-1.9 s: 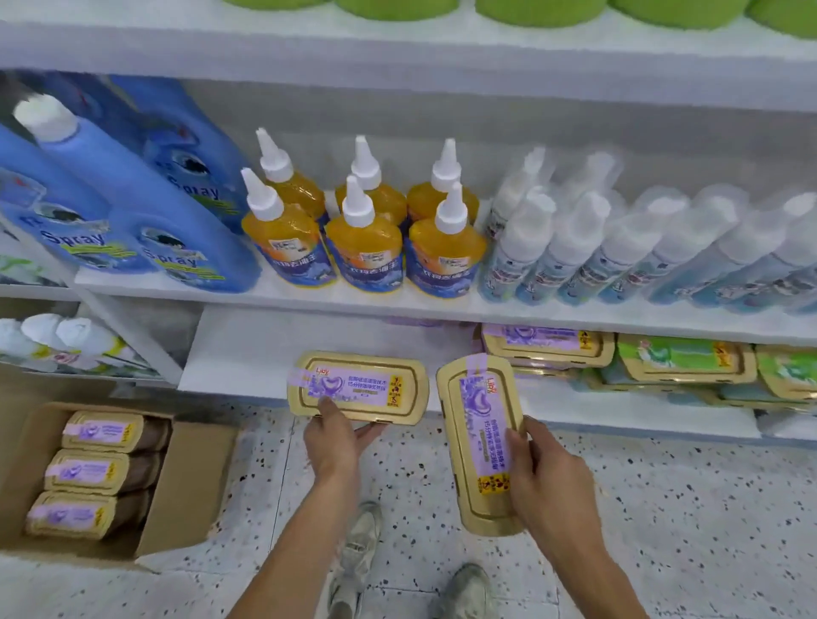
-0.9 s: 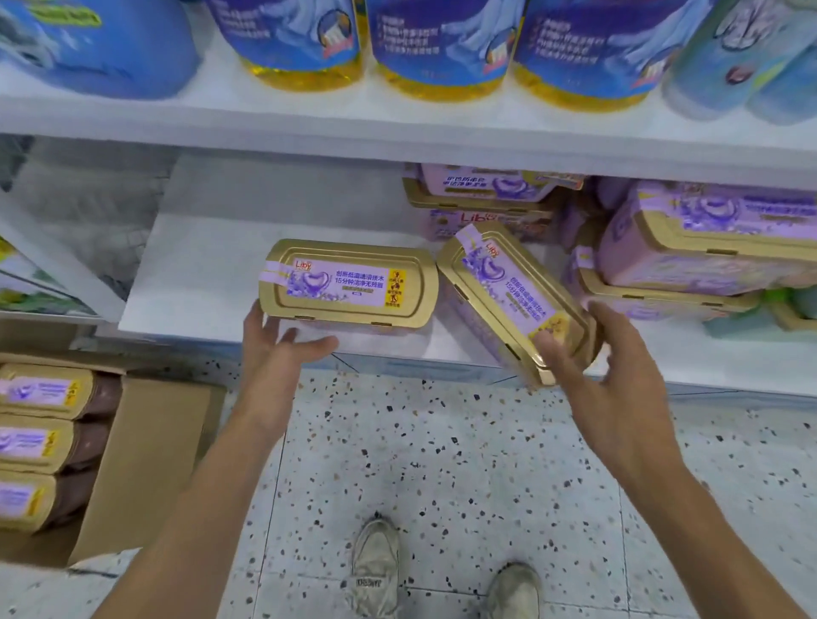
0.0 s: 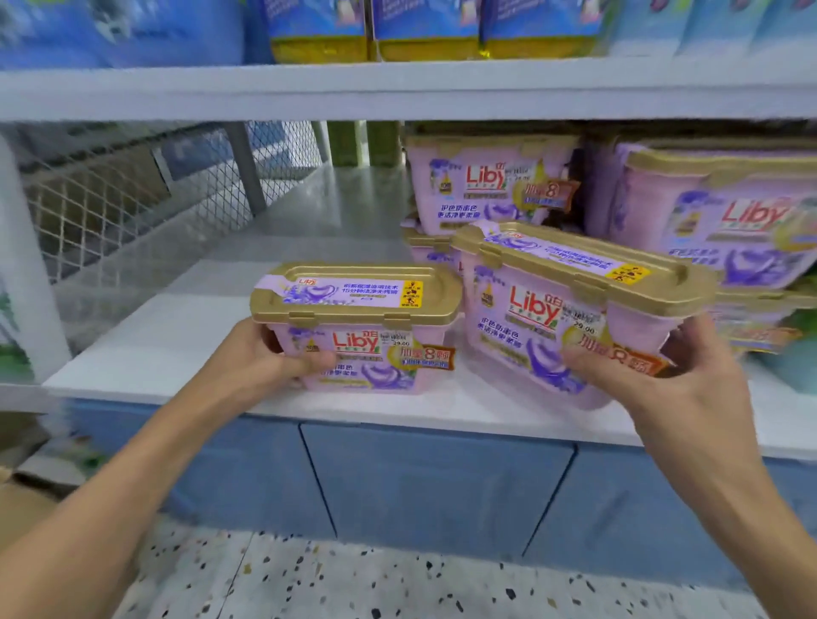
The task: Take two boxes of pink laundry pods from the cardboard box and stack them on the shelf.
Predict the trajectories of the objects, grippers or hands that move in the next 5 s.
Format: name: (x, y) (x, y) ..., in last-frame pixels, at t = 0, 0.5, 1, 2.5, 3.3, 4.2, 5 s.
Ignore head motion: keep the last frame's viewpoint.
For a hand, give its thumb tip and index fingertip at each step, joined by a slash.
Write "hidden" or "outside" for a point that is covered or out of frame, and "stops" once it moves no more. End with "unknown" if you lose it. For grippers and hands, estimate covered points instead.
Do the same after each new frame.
pink laundry pod tub with gold lid: (359, 328) (428, 361) (445, 356) (480, 311) (494, 308) stops
pink laundry pod tub with gold lid: (574, 310) (473, 236) (468, 229) (491, 206) (506, 211) stops
left hand: (340, 365)/(333, 335) (403, 370)/(400, 330) (420, 365)/(412, 323) (457, 318)/(438, 301) (325, 429)/(293, 377) outside outside
right hand: (568, 359)/(615, 297) (510, 286)/(530, 228) (512, 275)/(538, 230) (524, 317)/(540, 294) (405, 449)/(426, 388) outside outside

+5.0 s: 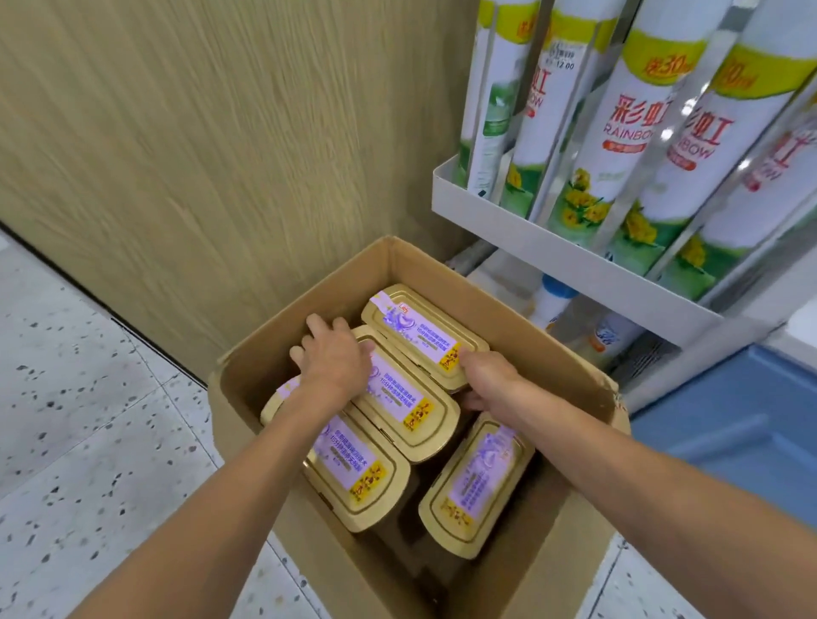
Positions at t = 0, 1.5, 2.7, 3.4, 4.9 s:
pink laundry pod tub with gold lid: (398, 396) outside outside outside outside
pink laundry pod tub with gold lid: (424, 336) outside hidden outside outside
left hand: (366, 337)/(339, 337) outside outside outside outside

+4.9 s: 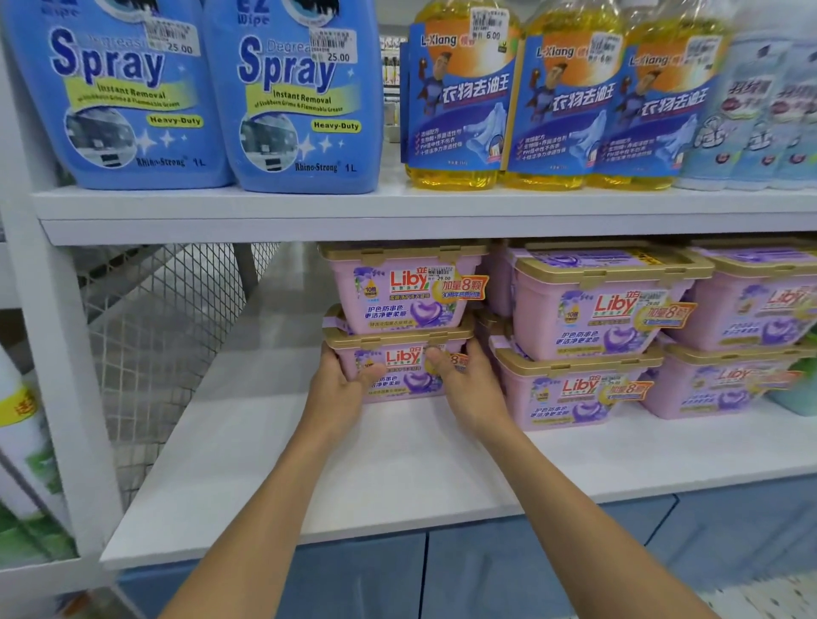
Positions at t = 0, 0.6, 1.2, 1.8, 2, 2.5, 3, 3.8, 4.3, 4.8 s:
pink laundry pod tub with gold lid: (401, 362) (401, 356) (431, 342) stops
pink laundry pod tub with gold lid: hidden hidden hidden hidden hidden hidden hidden hidden outside (250, 484)
pink laundry pod tub with gold lid: hidden hidden outside outside outside outside outside outside (322, 426) (455, 417)
left hand: (381, 368)/(361, 332) (382, 362)/(361, 336) (113, 560)/(107, 498) outside outside outside outside outside (95, 449)/(94, 450) (229, 394)/(223, 399)
right hand: (427, 348)/(442, 331) (426, 352)/(439, 339) (227, 544)/(249, 474) outside outside outside outside outside (419, 394)/(412, 404) (523, 393)/(514, 400)

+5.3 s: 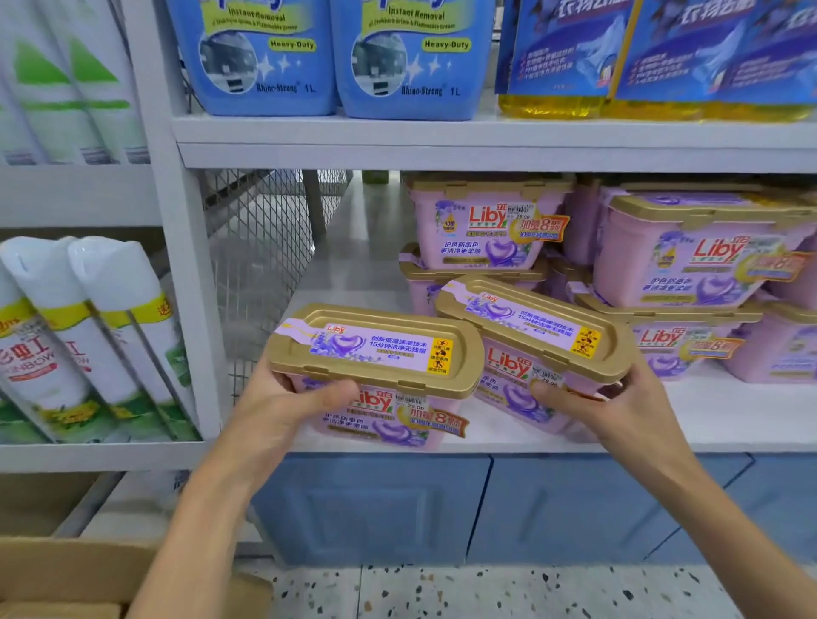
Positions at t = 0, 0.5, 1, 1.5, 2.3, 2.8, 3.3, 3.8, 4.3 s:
pink laundry pod tub with gold lid: (377, 373) (434, 380) (459, 399) (473, 371) (468, 343) (463, 323) (460, 310) stops
pink laundry pod tub with gold lid: (532, 348) (583, 234) (481, 289) (490, 270) (469, 250) (463, 232) (464, 220) (462, 214) (464, 214)
left hand: (365, 394)/(346, 334) (410, 410)/(382, 365) (429, 408)/(408, 372) (453, 370)/(431, 328) (464, 354)/(469, 310) (461, 332)/(472, 292) (459, 314)/(462, 276) (458, 307)/(460, 273) (458, 306)/(456, 276)
right hand: (535, 395)/(566, 334) (607, 288)/(627, 217) (528, 331)/(535, 291) (502, 371)/(533, 313) (505, 349)/(501, 316) (487, 323)/(489, 302) (483, 306)/(476, 288) (479, 299)/(472, 283) (483, 307)/(486, 291)

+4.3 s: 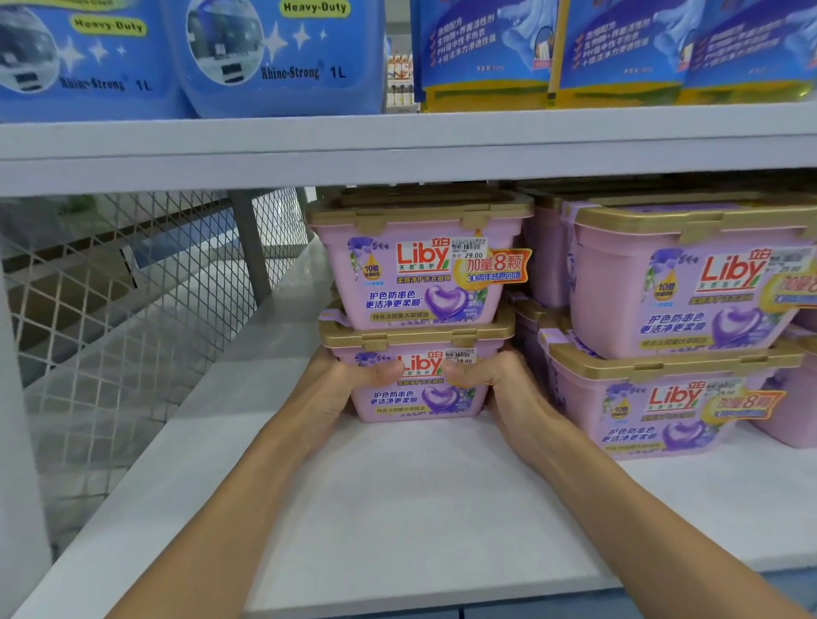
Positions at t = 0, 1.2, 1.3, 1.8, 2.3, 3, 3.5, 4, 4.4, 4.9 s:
pink laundry pod tub with gold lid: hidden hidden hidden outside outside outside outside hidden hidden (576, 538)
left hand: (403, 371)/(400, 332) (375, 448)/(338, 358) (318, 494)/(271, 393) outside outside outside outside unknown
right hand: (439, 369)/(439, 348) (437, 444)/(455, 391) (413, 476)/(447, 418) outside outside outside outside outside outside (606, 461)/(576, 478)

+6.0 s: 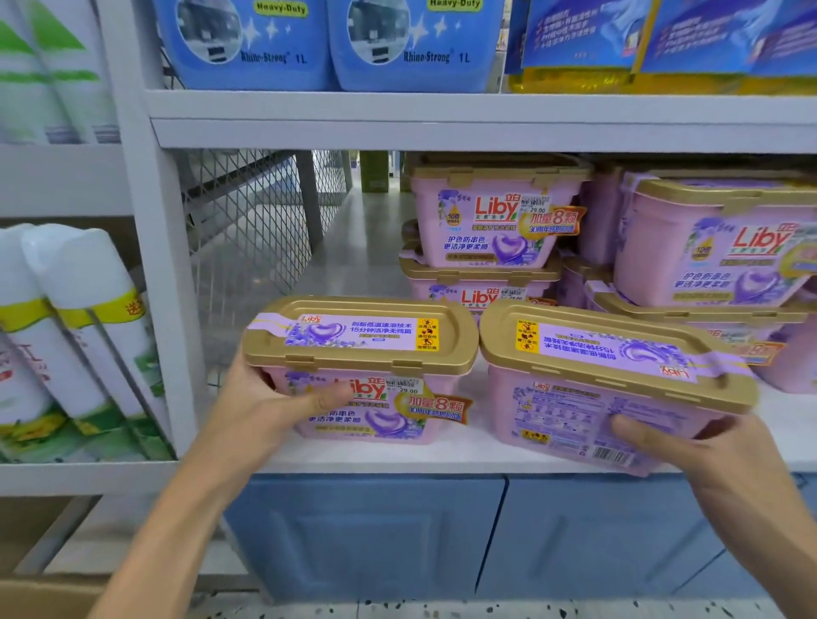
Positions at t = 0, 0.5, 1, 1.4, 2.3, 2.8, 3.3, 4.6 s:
pink laundry pod tub with gold lid: (361, 364) (393, 370) (446, 401) (449, 401) (468, 393) (468, 393) (468, 393) (477, 389)
pink laundry pod tub with gold lid: (613, 380) (656, 261) (472, 271) (471, 272) (514, 211) (532, 185) (468, 207) (480, 278)
left hand: (356, 398)/(323, 330) (379, 409)/(346, 394) (421, 412)/(399, 371) (423, 410)/(401, 361) (419, 245)/(408, 192) (503, 280)/(504, 233) (432, 310)/(371, 228) (442, 408)/(411, 369)
right hand: (622, 441)/(627, 376) (715, 297)/(707, 218) (511, 315)/(523, 254) (514, 310)/(516, 266) (531, 313)/(590, 236) (405, 331)/(606, 187) (503, 210)/(592, 92) (512, 408)/(533, 366)

